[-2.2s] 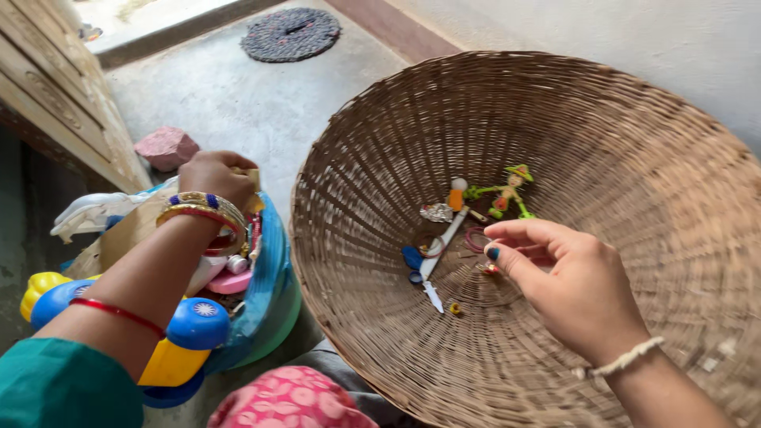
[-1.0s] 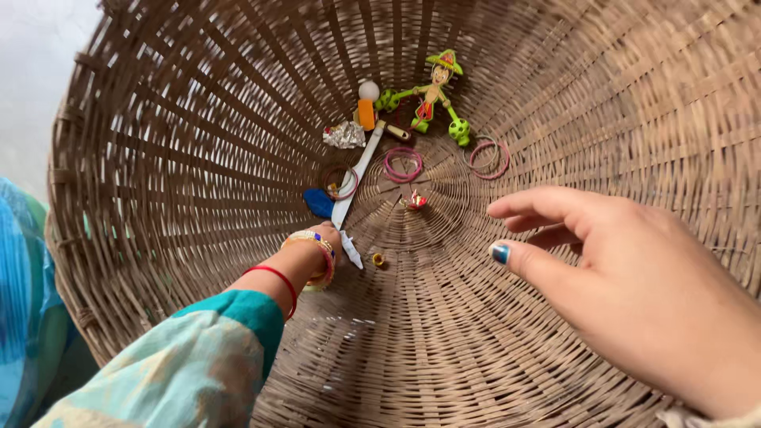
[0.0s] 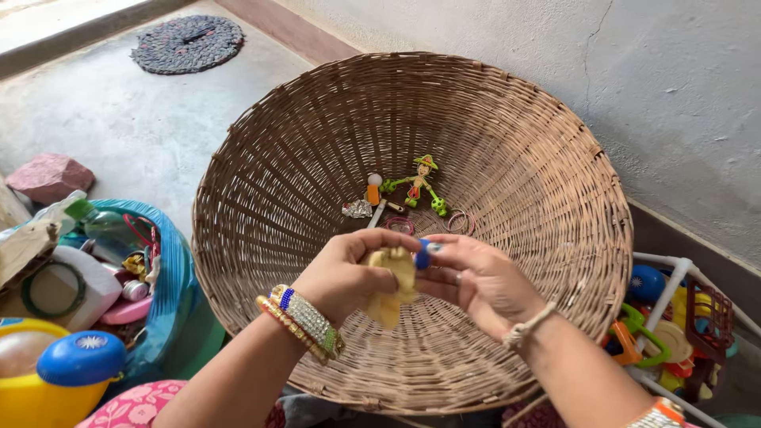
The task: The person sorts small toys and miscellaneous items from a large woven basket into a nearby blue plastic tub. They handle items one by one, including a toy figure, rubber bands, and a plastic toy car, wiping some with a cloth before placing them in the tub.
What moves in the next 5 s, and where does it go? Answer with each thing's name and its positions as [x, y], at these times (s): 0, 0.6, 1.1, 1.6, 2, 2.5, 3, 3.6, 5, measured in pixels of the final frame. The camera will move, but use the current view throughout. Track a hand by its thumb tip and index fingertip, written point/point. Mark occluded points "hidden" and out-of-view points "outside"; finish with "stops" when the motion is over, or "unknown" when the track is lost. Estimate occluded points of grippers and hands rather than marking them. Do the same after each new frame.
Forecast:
yellow cloth: [390, 285] [432, 255] [397, 253] [328, 225] [245, 223] [105, 255] [221, 215] hidden [321, 258]
blue bottle cap: [422, 253] [416, 247] [411, 243] [369, 230] [257, 220] [129, 298] stops
blue plastic toy scoop: [340, 250] [340, 250] [340, 250] [340, 250] [340, 250] [340, 250] [340, 250] [340, 250] [356, 273]
left hand: [398, 278]/[413, 249] [429, 266]/[440, 247] [404, 246]/[405, 234] [348, 240]/[346, 212] [252, 238]/[257, 215] [99, 273]/[98, 257] [219, 232]/[227, 210] [307, 279]/[331, 261] [341, 277]/[337, 283]
right hand: [437, 245]/[426, 240] [456, 242]/[438, 248] [421, 249]/[414, 223] [381, 246]/[374, 207] [326, 272]/[319, 223] [327, 268]/[321, 222] [392, 252]/[392, 216] [455, 255]/[462, 223] [417, 276]/[389, 237]

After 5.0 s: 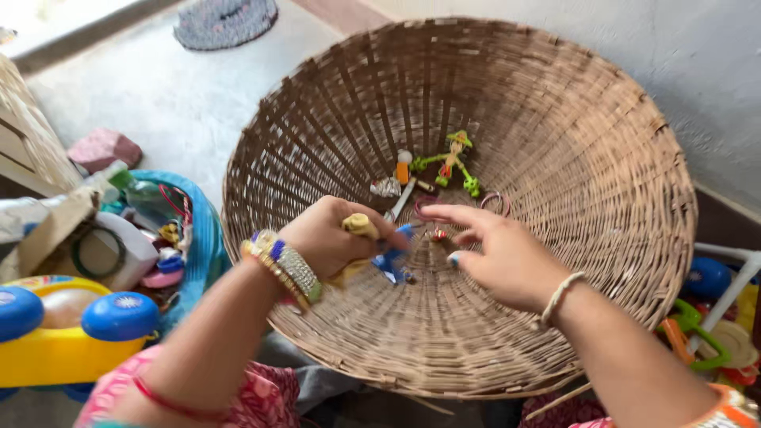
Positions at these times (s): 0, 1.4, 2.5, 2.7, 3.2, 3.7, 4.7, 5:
yellow cloth: [357, 235] [481, 260] [485, 212] [496, 225] [545, 286] [533, 232] [395, 222] [367, 256]
blue plastic toy scoop: [392, 252] [514, 271] [654, 265] outside outside [747, 328] stops
left hand: [377, 256]/[372, 261] [487, 281]/[478, 275] [488, 225]/[502, 199] [500, 242]/[511, 219] [554, 303]/[551, 286] [540, 246]/[555, 214] [379, 221]/[384, 216] [351, 255]/[356, 241]
right hand: [456, 258]/[427, 216] [550, 253]/[538, 254] [631, 264]/[618, 266] outside [759, 322]/[754, 307] [758, 258]/outside [511, 240]/[503, 228] [506, 237]/[493, 219]

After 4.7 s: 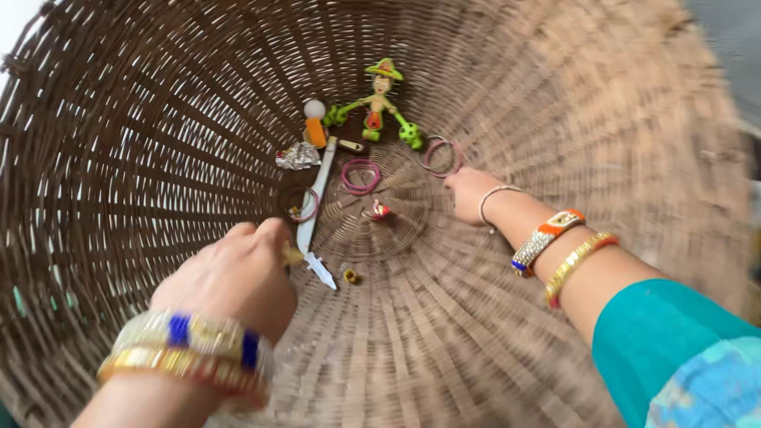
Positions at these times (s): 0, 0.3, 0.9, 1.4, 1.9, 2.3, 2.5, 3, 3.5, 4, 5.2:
yellow cloth: [291, 254] [270, 302] [271, 271] [369, 238] [399, 336] [260, 315] [72, 314] outside outside outside hidden
thin olive-green bangle: [439, 155] [439, 155] [445, 168] [454, 185] [482, 255] [397, 251] [193, 204] outside outside hidden hidden
thin red bangle: [445, 159] [445, 159] [440, 214] [453, 227] stops
left hand: [260, 266]/[273, 248] [241, 314]/[250, 281] [244, 292]/[255, 275] [424, 248]/[384, 219] [442, 301]/[423, 273] [275, 287]/[281, 252] [51, 290]/[82, 247] outside outside outside [322, 225]/[318, 221]
right hand: [460, 205]/[448, 191] [453, 203]/[434, 182] [463, 218]/[460, 217] [526, 194]/[501, 187] [549, 293]/[526, 247] [452, 284]/[432, 223] [336, 289]/[331, 226] [124, 348]/[138, 260] [119, 328]/[121, 234] [375, 237]/[358, 180] [502, 214]/[493, 178]

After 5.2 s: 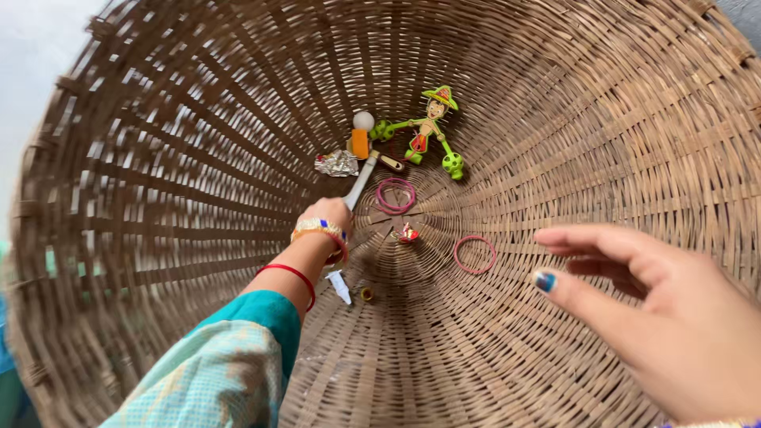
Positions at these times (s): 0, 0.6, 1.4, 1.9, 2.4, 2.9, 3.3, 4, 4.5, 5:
yellow cloth: hidden [289, 301] [211, 425] [25, 306] outside outside outside [69, 255] [167, 255] [261, 256]
thin light-green bangle: hidden [350, 352] hidden outside outside outside outside hidden hidden hidden
thin yellow-green bangle: hidden hidden hidden [293, 272] [293, 272] [293, 272] [293, 272] [293, 272] [332, 230] [351, 210]
left hand: [342, 225]/[339, 219] [313, 256]/[314, 236] [257, 337]/[263, 337] outside outside outside outside [44, 192]/[52, 171] [337, 248]/[338, 245] [352, 241]/[355, 241]
right hand: [547, 283]/[544, 238] [417, 311]/[422, 243] [390, 340]/[365, 315] [370, 328]/[349, 277] [321, 346]/[305, 307] [344, 343]/[323, 305] [347, 340]/[326, 302] [433, 332]/[415, 288] [552, 287]/[543, 239] [527, 270]/[516, 237]

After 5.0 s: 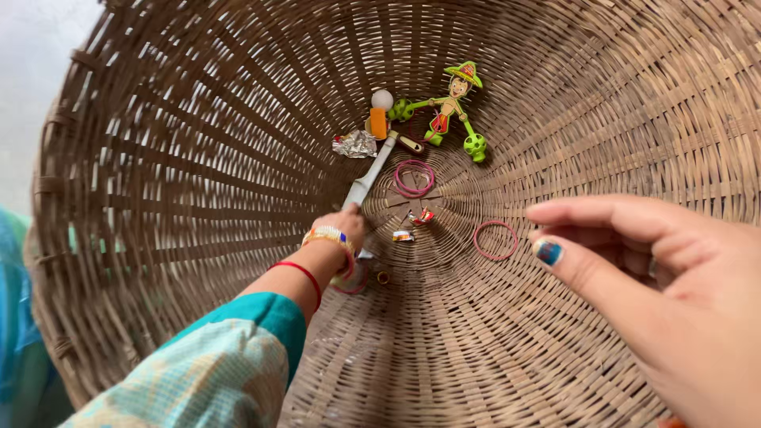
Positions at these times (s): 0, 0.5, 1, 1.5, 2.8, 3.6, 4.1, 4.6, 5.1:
yellow cloth: [270, 242] [365, 241] outside [322, 248] [535, 326] [593, 315] outside hidden hidden
thin yellow-green bangle: [354, 196] [425, 242] outside [505, 386] outside hidden outside outside hidden
left hand: [356, 227]/[358, 228] [388, 200]/[399, 181] [380, 390]/[378, 352] [326, 291]/[306, 158] [484, 343]/[508, 297] [611, 310]/[611, 320] outside outside outside
right hand: [549, 252]/[537, 218] [497, 298]/[505, 221] [526, 398]/[511, 356] [512, 369]/[517, 341] [581, 383]/[591, 315] outside outside outside outside

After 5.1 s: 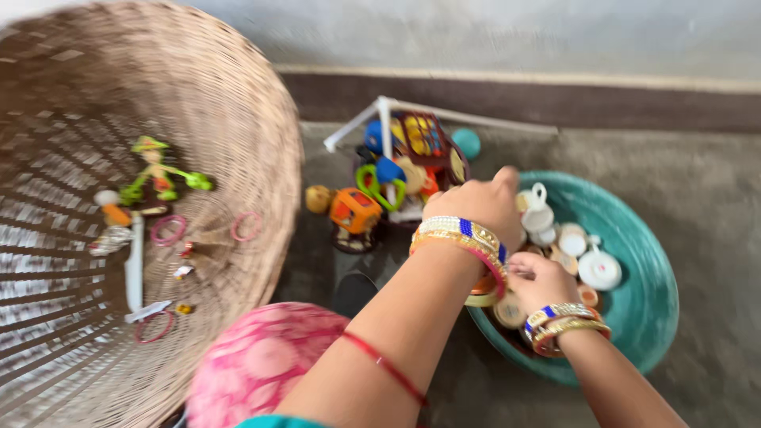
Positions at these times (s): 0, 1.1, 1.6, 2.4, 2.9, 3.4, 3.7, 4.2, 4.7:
yellow cloth: hidden hidden hidden [59, 283] [63, 254] [95, 265] [58, 241] [105, 265] [97, 274]
thin red bangle: [247, 226] [247, 226] [247, 226] [109, 256] [80, 240] [50, 225] [86, 240] [105, 220] [126, 233]
left hand: [506, 215]/[502, 193] [179, 309]/[178, 293] [279, 251]/[278, 237] [72, 274]/[90, 253] [57, 256]/[57, 230] [80, 229]/[106, 238] [49, 254]/[53, 256] [90, 239]/[117, 249] [90, 243]/[105, 246]
right hand: [508, 275]/[509, 262] [241, 187]/[232, 172] [280, 179]/[275, 169] [124, 238]/[113, 236] [99, 259]/[104, 258] [62, 240]/[45, 250] [106, 244]/[100, 238] [131, 219]/[129, 224] [158, 230]/[143, 222]

